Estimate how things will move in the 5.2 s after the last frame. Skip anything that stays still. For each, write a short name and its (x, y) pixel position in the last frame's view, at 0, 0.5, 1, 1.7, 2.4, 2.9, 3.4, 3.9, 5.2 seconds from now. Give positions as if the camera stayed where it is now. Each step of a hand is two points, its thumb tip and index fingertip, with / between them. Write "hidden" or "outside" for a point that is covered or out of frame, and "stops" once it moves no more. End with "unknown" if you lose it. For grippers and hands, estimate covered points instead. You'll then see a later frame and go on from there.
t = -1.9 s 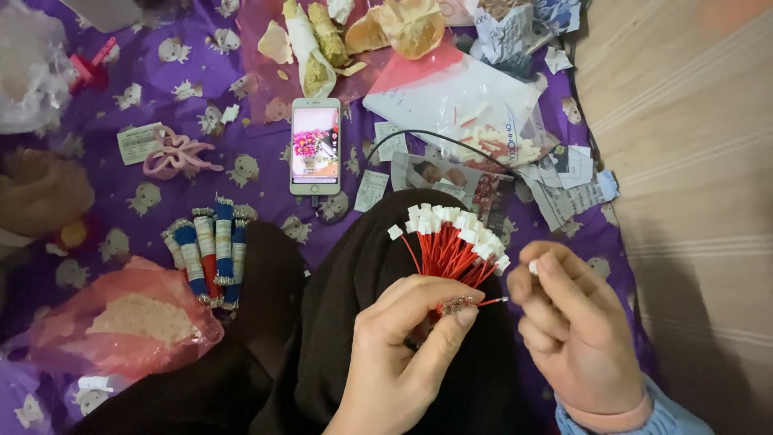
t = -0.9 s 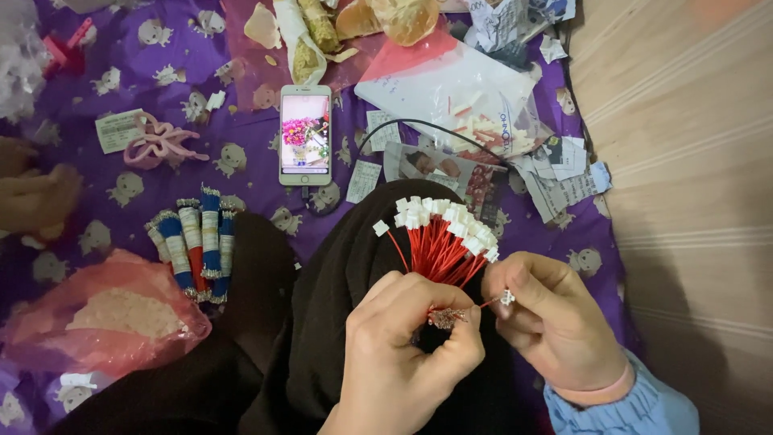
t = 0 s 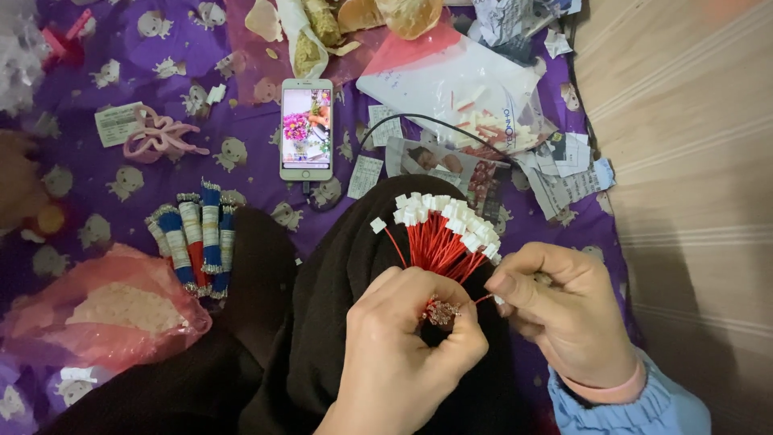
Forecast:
small white plastic connector: (499, 298) (506, 276) hidden hidden hidden hidden hidden hidden hidden
small white plastic connector: hidden hidden (555, 269) (502, 286) (488, 282) (487, 277) (478, 274) (475, 275) hidden
left hand: (466, 323)/(461, 313) (474, 312)/(478, 298) (447, 292)/(442, 279) (465, 308)/(469, 305) (459, 318)/(460, 310) (456, 312)/(459, 308) (451, 311)/(456, 306) (456, 300)/(458, 298) (449, 309)/(450, 304)
right hand: (502, 279)/(499, 286) (513, 254)/(507, 264) (555, 247)/(537, 230) (518, 265)/(497, 276) (504, 274)/(474, 278) (503, 270)/(470, 271) (494, 268)/(464, 269) (491, 268)/(462, 271) (504, 299)/(477, 284)

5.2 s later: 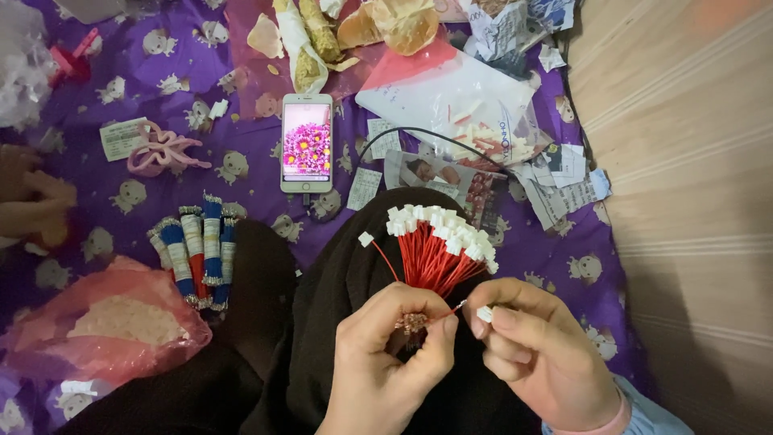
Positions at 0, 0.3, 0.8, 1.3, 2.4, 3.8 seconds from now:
left hand: (446, 329)/(447, 325) (460, 341)/(458, 337) (460, 341)/(458, 337) (458, 341)/(456, 340) (439, 312)/(441, 313) (452, 324)/(447, 330)
right hand: (501, 318)/(475, 303) (505, 309)/(481, 302) (504, 305)/(481, 292) (495, 310)/(473, 300) (498, 292)/(472, 282) (489, 299)/(484, 302)

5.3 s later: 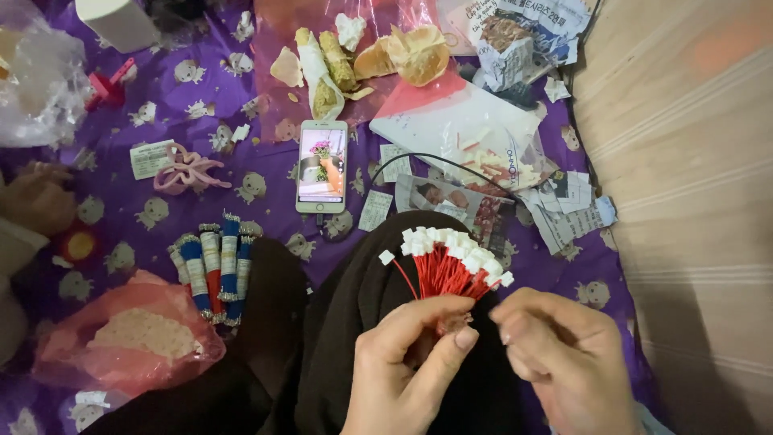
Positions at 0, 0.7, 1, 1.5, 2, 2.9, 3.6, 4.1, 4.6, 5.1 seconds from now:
small white plastic connector: hidden (494, 335) (494, 328) (491, 326) (487, 324) (501, 307) (477, 301) (469, 308) (468, 305) hidden
small white plastic connector: hidden hidden hidden hidden hidden hidden (498, 324) (492, 325) (484, 332) hidden
left hand: (469, 342)/(467, 309) (461, 342)/(459, 335) (469, 357)/(466, 355) (459, 354)/(458, 350) (460, 352)/(457, 350) (460, 343)/(470, 316) (460, 346)/(459, 348) (459, 354)/(459, 354) (462, 351)/(462, 353) (457, 338)/(459, 315)
right hand: (516, 322)/(499, 315) (499, 314)/(475, 306) (506, 307)/(493, 323) (492, 313)/(484, 319) (498, 302)/(486, 318) (537, 309)/(515, 268) (509, 334)/(489, 302) (502, 333)/(482, 315) (489, 343)/(474, 328) (561, 297)/(545, 264)

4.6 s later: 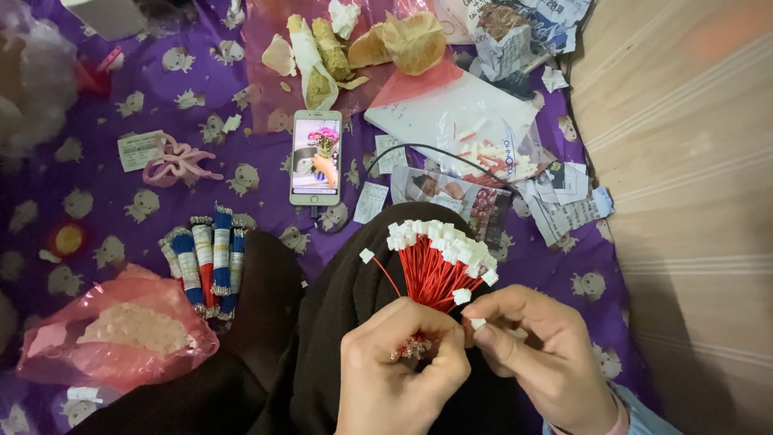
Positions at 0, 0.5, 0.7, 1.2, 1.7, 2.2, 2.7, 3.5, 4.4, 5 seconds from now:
bundle of red wires with white connectors: (434, 272) (442, 270) (440, 270) (441, 271) (443, 273) (445, 275) (446, 276) (447, 275) (439, 265) (452, 261)
small white plastic connector: hidden hidden hidden (502, 327) (495, 325) (489, 324) (486, 324) (482, 324) hidden hidden
left hand: (454, 343)/(455, 345) (449, 330)/(451, 307) (454, 339)/(449, 330) (454, 343)/(451, 334) (458, 346)/(453, 343) (468, 347)/(463, 357) (462, 352)/(459, 353) (461, 345)/(460, 350) (459, 332)/(461, 314) (466, 329)/(463, 310)
right hand: (482, 334)/(467, 319) (555, 286)/(540, 253) (564, 292)/(539, 288) (511, 328)/(494, 318) (496, 320)/(480, 313) (511, 307)/(474, 288) (507, 316)/(486, 302) (493, 316)/(476, 315) (546, 284)/(521, 258) (502, 325)/(481, 302)

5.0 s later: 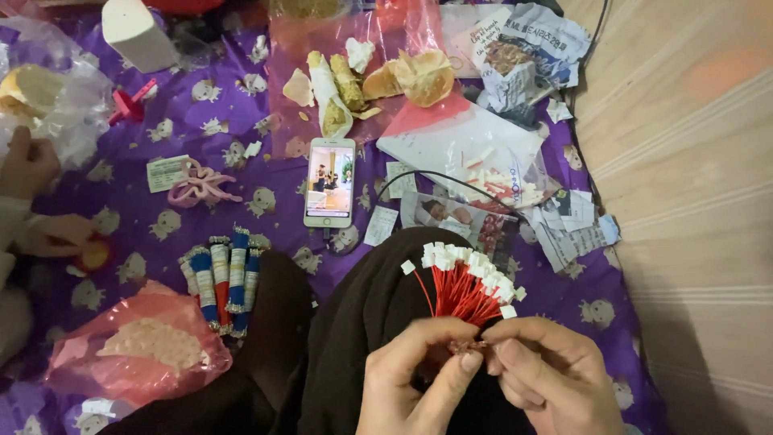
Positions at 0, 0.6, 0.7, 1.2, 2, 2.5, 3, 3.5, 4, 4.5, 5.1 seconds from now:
small white plastic connector: hidden hidden hidden hidden hidden hidden (546, 327) (501, 340) (499, 333) (500, 338) (488, 343)
left hand: (477, 360)/(473, 341) (470, 367)/(465, 367) (467, 370)/(464, 370) (462, 364)/(460, 364) (467, 364)/(466, 359) (465, 358)/(477, 340) (460, 351)/(455, 345) (464, 363)/(467, 367) stops
right hand: (511, 356)/(490, 333) (513, 340)/(483, 318) (512, 338)/(481, 314) (508, 339)/(490, 320) (499, 343)/(481, 329) (564, 324)/(548, 283) (558, 329)/(517, 298) (515, 345)/(493, 321) (520, 330)/(488, 314) (510, 345)/(496, 328) (496, 347)/(485, 337)

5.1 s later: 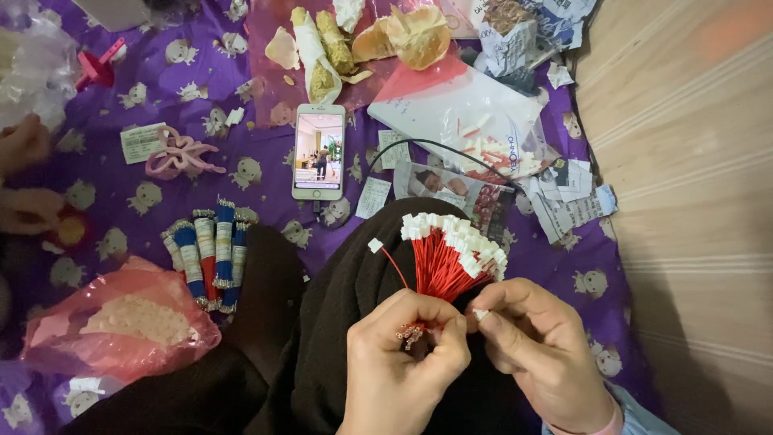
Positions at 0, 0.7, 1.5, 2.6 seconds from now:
small white plastic connector: hidden hidden (491, 310) (474, 317)
left hand: (454, 337)/(455, 335) (442, 310)/(439, 299) (458, 338)/(456, 339) (458, 336)/(455, 341)
right hand: (488, 317)/(477, 308) (571, 268)/(558, 258) (509, 303)/(496, 291) (490, 327)/(479, 317)

